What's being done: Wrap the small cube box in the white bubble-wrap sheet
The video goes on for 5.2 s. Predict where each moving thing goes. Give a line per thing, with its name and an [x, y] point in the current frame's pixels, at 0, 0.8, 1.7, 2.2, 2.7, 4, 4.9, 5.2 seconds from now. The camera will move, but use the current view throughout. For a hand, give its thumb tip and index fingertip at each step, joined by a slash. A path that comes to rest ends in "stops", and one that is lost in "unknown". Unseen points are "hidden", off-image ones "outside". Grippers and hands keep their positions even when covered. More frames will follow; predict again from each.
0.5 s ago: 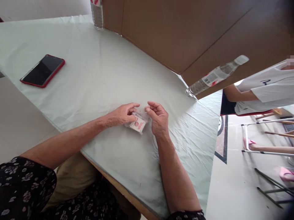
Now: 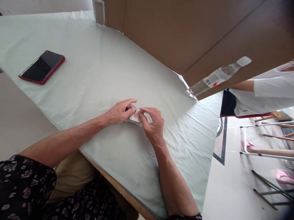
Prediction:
small cube box with red logo: [136, 117] [137, 115] [134, 114] [136, 118] [134, 133] [133, 123] [140, 121] [140, 121]
white bubble-wrap sheet: [135, 117] [135, 115] [134, 114] [136, 116] [141, 125] [142, 114] [145, 117] [142, 114]
left hand: [137, 111]/[138, 102] [133, 109]/[137, 99] [131, 119]/[139, 102] [131, 123]/[145, 102] [144, 127]/[147, 107] [138, 116]/[133, 105] [133, 118]/[142, 116] [135, 110]/[136, 106]
right hand: [141, 113]/[139, 110] [132, 120]/[142, 101] [138, 116]/[138, 111] [141, 115]/[138, 116] [163, 107]/[158, 109] [153, 109]/[149, 111] [152, 113]/[151, 110] [149, 123]/[146, 115]

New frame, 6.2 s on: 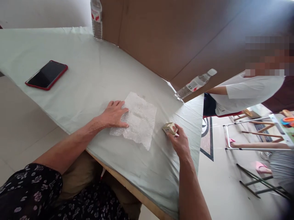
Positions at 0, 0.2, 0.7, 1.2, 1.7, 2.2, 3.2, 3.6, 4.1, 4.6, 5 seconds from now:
small cube box with red logo: [170, 129] [170, 130] [170, 130] [170, 130] [150, 121] [138, 121] stops
white bubble-wrap sheet: [136, 120] [136, 120] [136, 120] [136, 120] [133, 120] [134, 120] [138, 115] [139, 112] [137, 114] stops
left hand: [127, 125]/[127, 112] [127, 125]/[127, 112] [128, 127]/[134, 111] [128, 133]/[135, 113] [128, 134]/[136, 110] [128, 133]/[136, 110] [135, 126]/[135, 119] [136, 117]/[131, 119] [135, 117]/[130, 119] [136, 118]/[129, 119] [132, 116]/[132, 113]
right hand: [168, 130]/[174, 123] [165, 129]/[171, 121] [133, 134]/[138, 116] [157, 123]/[161, 116] [149, 123]/[153, 114] [135, 126]/[138, 114] [145, 126]/[142, 128] [143, 118]/[143, 121] [142, 119]/[143, 121] [154, 118]/[153, 118] [136, 123]/[133, 121]

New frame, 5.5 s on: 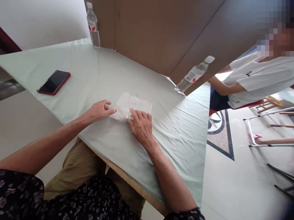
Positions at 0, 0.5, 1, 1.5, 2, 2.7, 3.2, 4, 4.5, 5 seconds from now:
small cube box with red logo: [127, 114] hidden hidden hidden [134, 122] [135, 121] [130, 120] [131, 117] stops
white bubble-wrap sheet: [131, 109] [133, 108] [137, 109] [140, 110] [140, 115] [138, 112] [134, 110] [134, 109] [134, 112] [134, 112]
left hand: [117, 111]/[112, 105] [123, 113]/[118, 113] [127, 112]/[125, 111] [127, 118]/[131, 118] [132, 120]/[133, 118] [132, 121]/[137, 120] [133, 121]/[139, 110] [135, 119]/[136, 114] [134, 119]/[138, 116] [134, 119]/[138, 118]
right hand: [130, 120]/[129, 110] [131, 119]/[129, 118] [131, 118]/[128, 116] [134, 121]/[131, 119] [148, 123]/[152, 120] [140, 114]/[149, 107] [136, 119]/[139, 107] [140, 116]/[135, 105] [138, 111]/[136, 105] [135, 104]/[138, 102]

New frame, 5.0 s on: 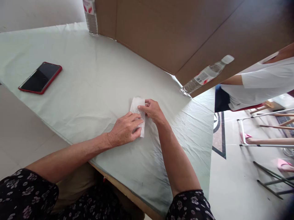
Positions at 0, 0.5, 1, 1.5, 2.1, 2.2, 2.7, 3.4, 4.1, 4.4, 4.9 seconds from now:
small cube box with red logo: [139, 128] [137, 127] [137, 131] [137, 129] [133, 125] [132, 126] [133, 126] [133, 129] [131, 128] [133, 128] [140, 124]
white bubble-wrap sheet: [138, 116] [141, 116] [137, 131] [137, 128] [135, 120] [134, 121] [134, 122] [134, 127] [131, 128] [133, 127] [138, 122]
left hand: [138, 125]/[142, 124] [137, 125]/[137, 119] [137, 130]/[134, 125] [134, 128]/[134, 124] [133, 124]/[135, 110] [133, 124]/[135, 109] [133, 125]/[135, 107] [134, 124]/[135, 111] [134, 123]/[136, 122] [132, 121]/[135, 122] [133, 118]/[135, 112]
right hand: [138, 106]/[141, 104] [143, 107]/[144, 107] [141, 134]/[138, 132] [141, 128]/[138, 125] [136, 122]/[145, 109] [137, 123]/[147, 109] [133, 126]/[141, 112] [139, 121]/[141, 112] [135, 131]/[133, 126] [133, 132]/[133, 128] [136, 129]/[145, 115]

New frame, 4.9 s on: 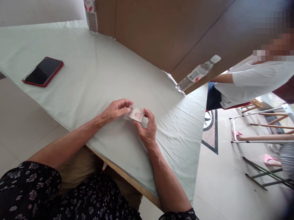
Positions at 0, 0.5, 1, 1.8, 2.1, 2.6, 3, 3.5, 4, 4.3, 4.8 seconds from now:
small cube box with red logo: [137, 116] [136, 114] [134, 116] [131, 114] [134, 115] [129, 122] [132, 120] [136, 118] stops
left hand: [131, 110]/[133, 105] [129, 112]/[131, 102] [129, 116]/[133, 104] [130, 120]/[134, 106] [130, 119]/[136, 103] [134, 114]/[136, 104] [130, 113]/[135, 107] [134, 115]/[131, 109] [122, 104]/[125, 100] [130, 111]/[132, 97] [126, 120]/[127, 112]
right hand: [134, 120]/[141, 108] [139, 118]/[145, 107] [134, 121]/[139, 109] [135, 116]/[134, 114] [139, 108]/[136, 110] [150, 84]/[148, 87] [138, 102]/[142, 101] [150, 111]/[148, 113] [158, 109]/[158, 106] [152, 108]/[148, 107] [140, 129]/[139, 123]

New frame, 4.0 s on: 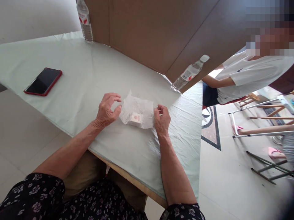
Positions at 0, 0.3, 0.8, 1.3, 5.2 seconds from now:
small cube box with red logo: [136, 119] [136, 119] [136, 119] [166, 121] [135, 119]
white bubble-wrap sheet: [137, 112] [136, 112] [134, 118] [133, 119] [132, 120]
left hand: [120, 106]/[122, 102] [128, 112]/[129, 99] [126, 122]/[126, 114] [125, 128]/[127, 113] unknown
right hand: [155, 109]/[155, 106] [149, 108]/[146, 108] [139, 129]/[138, 123] [163, 121]/[171, 114] [134, 125]/[134, 110]

